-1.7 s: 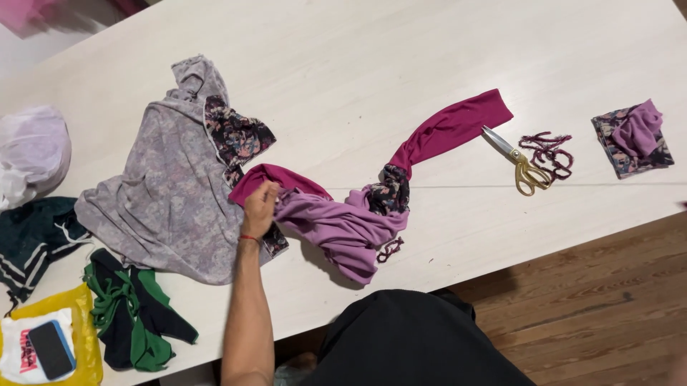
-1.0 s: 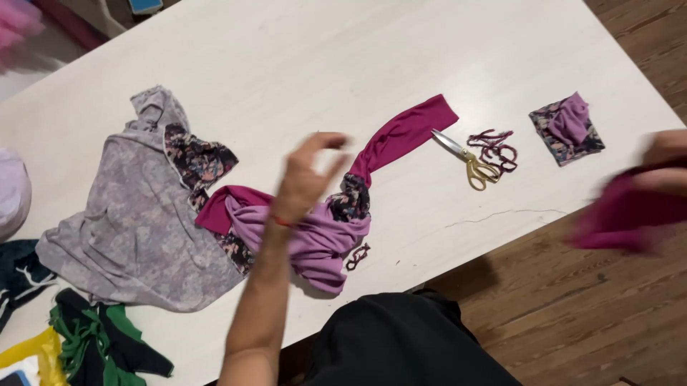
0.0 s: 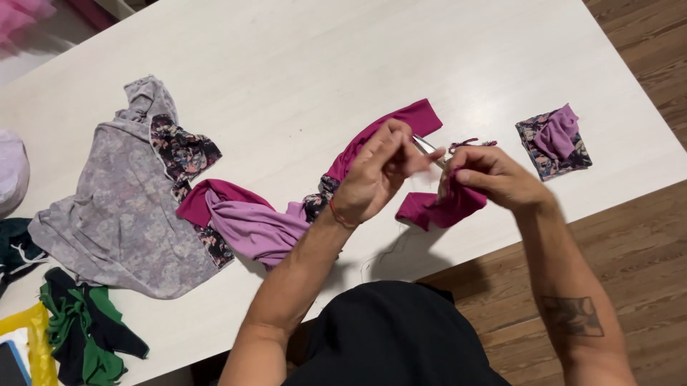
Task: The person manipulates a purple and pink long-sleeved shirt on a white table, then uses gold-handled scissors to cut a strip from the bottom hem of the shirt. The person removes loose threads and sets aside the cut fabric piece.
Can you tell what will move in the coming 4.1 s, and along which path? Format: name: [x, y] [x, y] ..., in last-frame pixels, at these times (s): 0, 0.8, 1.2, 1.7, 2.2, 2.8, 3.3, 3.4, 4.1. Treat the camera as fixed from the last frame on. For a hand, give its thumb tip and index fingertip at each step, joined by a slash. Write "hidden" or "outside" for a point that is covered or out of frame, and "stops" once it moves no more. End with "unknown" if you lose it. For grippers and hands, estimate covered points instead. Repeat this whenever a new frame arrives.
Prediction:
magenta fabric piece: [449, 204] [462, 198] [471, 199] [469, 200] [444, 222] [405, 230] [447, 224] [456, 217] [519, 185]
loose dark thread: [381, 257] [390, 245] [389, 252] [380, 251] hidden hidden hidden hidden hidden
left hand: [400, 134]/[411, 139] [393, 143]/[404, 149] [449, 196]/[441, 198] [387, 175]/[379, 180] [415, 219]/[411, 198] [393, 218]/[397, 211] [454, 202]/[452, 188] [466, 192]/[466, 184] [503, 163]/[501, 160]
right hand: [453, 174]/[450, 183] [483, 162]/[477, 170] [496, 150]/[487, 166] [517, 160]/[508, 174] [487, 180]/[479, 191] [414, 235]/[423, 188] [451, 207]/[450, 207] [463, 201]/[460, 203] [510, 164]/[508, 174]

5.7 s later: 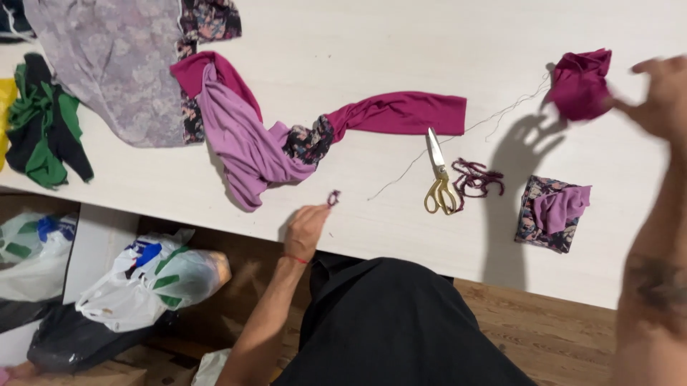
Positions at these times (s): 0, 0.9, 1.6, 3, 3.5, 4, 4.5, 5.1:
purple and pink long-sleeved shirt: [247, 150] [247, 150] [247, 150] [247, 150] [247, 150] [247, 150] [247, 150] [257, 141]
magenta fabric piece: [580, 86] [552, 90] outside [568, 159] stops
tangle of dark magenta trimmings: [477, 179] [477, 179] [477, 179] [514, 97] outside outside stops
loose dark thread: [483, 121] [503, 114] [506, 70] [546, 92] outside [477, 17] stops
left hand: [328, 213]/[330, 211] [526, 107]/[536, 70] [484, 44]/[472, 51] [524, 94]/[522, 91] outside [465, 50]/[447, 57] [344, 189]/[342, 177] [291, 188]/[295, 151]
right hand: [597, 117]/[622, 75] [544, 105]/[589, 81] outside [615, 175]/[620, 159] [621, 204]/[624, 195] [480, 166]/[477, 145] [362, 178]/[357, 151] [400, 110]/[407, 99]

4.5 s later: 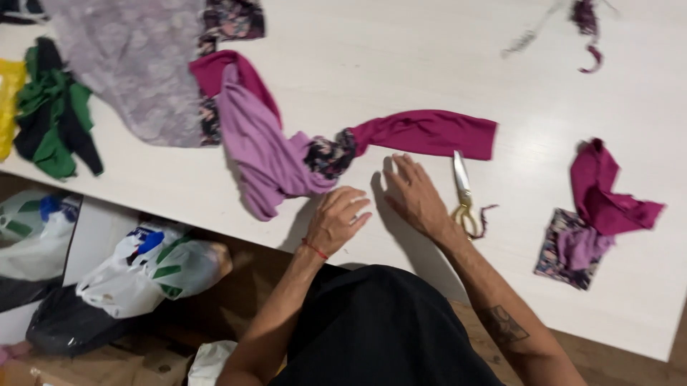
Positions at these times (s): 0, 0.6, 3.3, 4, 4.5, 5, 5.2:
purple and pink long-sleeved shirt: [266, 155] [283, 154] outside [349, 75] [350, 78] [358, 87] [352, 83]
left hand: [369, 211]/[368, 198] [320, 211]/[327, 175] outside [222, 156]/[221, 154] [302, 199]/[303, 179] [239, 139]/[229, 139] [222, 140]/[221, 138]
right hand: [386, 199]/[384, 172] [429, 130]/[437, 119] [671, 43]/[682, 26] [430, 217]/[440, 205] [354, 213]/[362, 185] [435, 190]/[451, 198] [438, 194]/[448, 201]

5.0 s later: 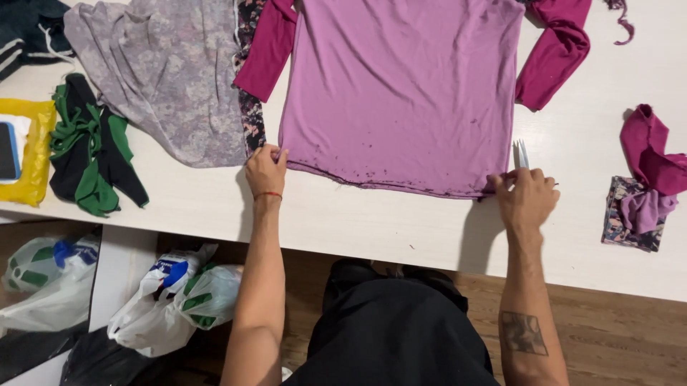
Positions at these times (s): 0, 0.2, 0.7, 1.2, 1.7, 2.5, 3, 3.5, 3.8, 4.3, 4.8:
gold-handled scissors: [522, 161] [522, 161] [522, 161] [522, 161] [522, 161] [607, 178] [594, 192] [545, 189] [536, 184] [529, 190] [524, 191]
left hand: [288, 152]/[278, 153] [277, 154]/[273, 152] [269, 175]/[260, 174] [349, 181]/[347, 155] [425, 234]/[430, 218] [499, 221]/[490, 222] [529, 204]/[522, 200] [513, 182]/[497, 180] [500, 184]/[500, 184] [501, 186]/[503, 192] [494, 184]/[498, 187]
right hand: [493, 176]/[509, 182] [499, 179]/[509, 185] [491, 217]/[506, 211] [514, 195]/[514, 185] [519, 216]/[542, 202] [590, 210]/[596, 227] [571, 187]/[613, 202] [559, 179]/[567, 195] [561, 178]/[571, 189] [559, 186]/[574, 191] [560, 183]/[571, 185]

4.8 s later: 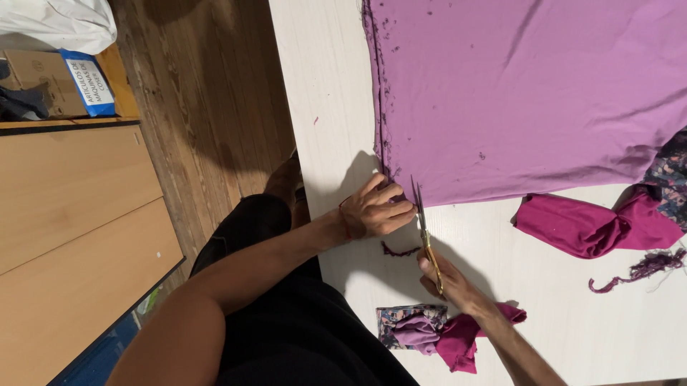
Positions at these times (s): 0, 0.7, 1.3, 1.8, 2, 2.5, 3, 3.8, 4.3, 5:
gold-handled scissors: [424, 234] [421, 231] [420, 231] [418, 224] [416, 216] [412, 202] [410, 182] [407, 160] [408, 133] [403, 107]
left hand: [415, 202]/[412, 206] [414, 209]/[403, 217] [412, 245]/[399, 216] [409, 241]/[411, 214] [406, 241]/[411, 214] [405, 242]/[416, 212] [404, 242]/[414, 215] [403, 243]/[411, 217] [407, 240]/[412, 214] [407, 237]/[418, 207]
right hand: [425, 267]/[424, 276] [424, 257]/[418, 269] [426, 245]/[412, 259] [418, 249]/[413, 264] [419, 245]/[414, 262] [412, 232]/[415, 251] [417, 212]/[414, 235] [411, 198]/[412, 216] [407, 176]/[407, 200] [402, 151]/[401, 176]

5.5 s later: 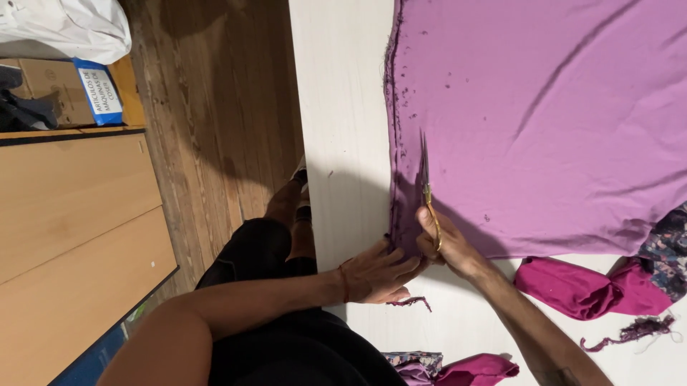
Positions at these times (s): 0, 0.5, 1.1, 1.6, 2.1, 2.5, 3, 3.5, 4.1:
gold-handled scissors: [427, 194] [426, 190] [427, 181] [425, 171] [427, 158] [428, 144] [429, 134] [428, 131] [428, 121]
left hand: [411, 292]/[424, 267] [409, 260]/[413, 243] [398, 253]/[419, 230] [400, 255]/[418, 232] [398, 255]/[415, 234] [396, 254]/[413, 233] [398, 254]/[414, 235] [414, 167]/[419, 109] [405, 177]/[408, 114]
right hand: [421, 206]/[410, 225] [422, 201]/[414, 230] [417, 198]/[414, 220] [421, 182]/[415, 205] [425, 176]/[416, 199] [427, 158]/[413, 186] [418, 144]/[415, 169] [427, 141]/[415, 172] [429, 135]/[429, 170]

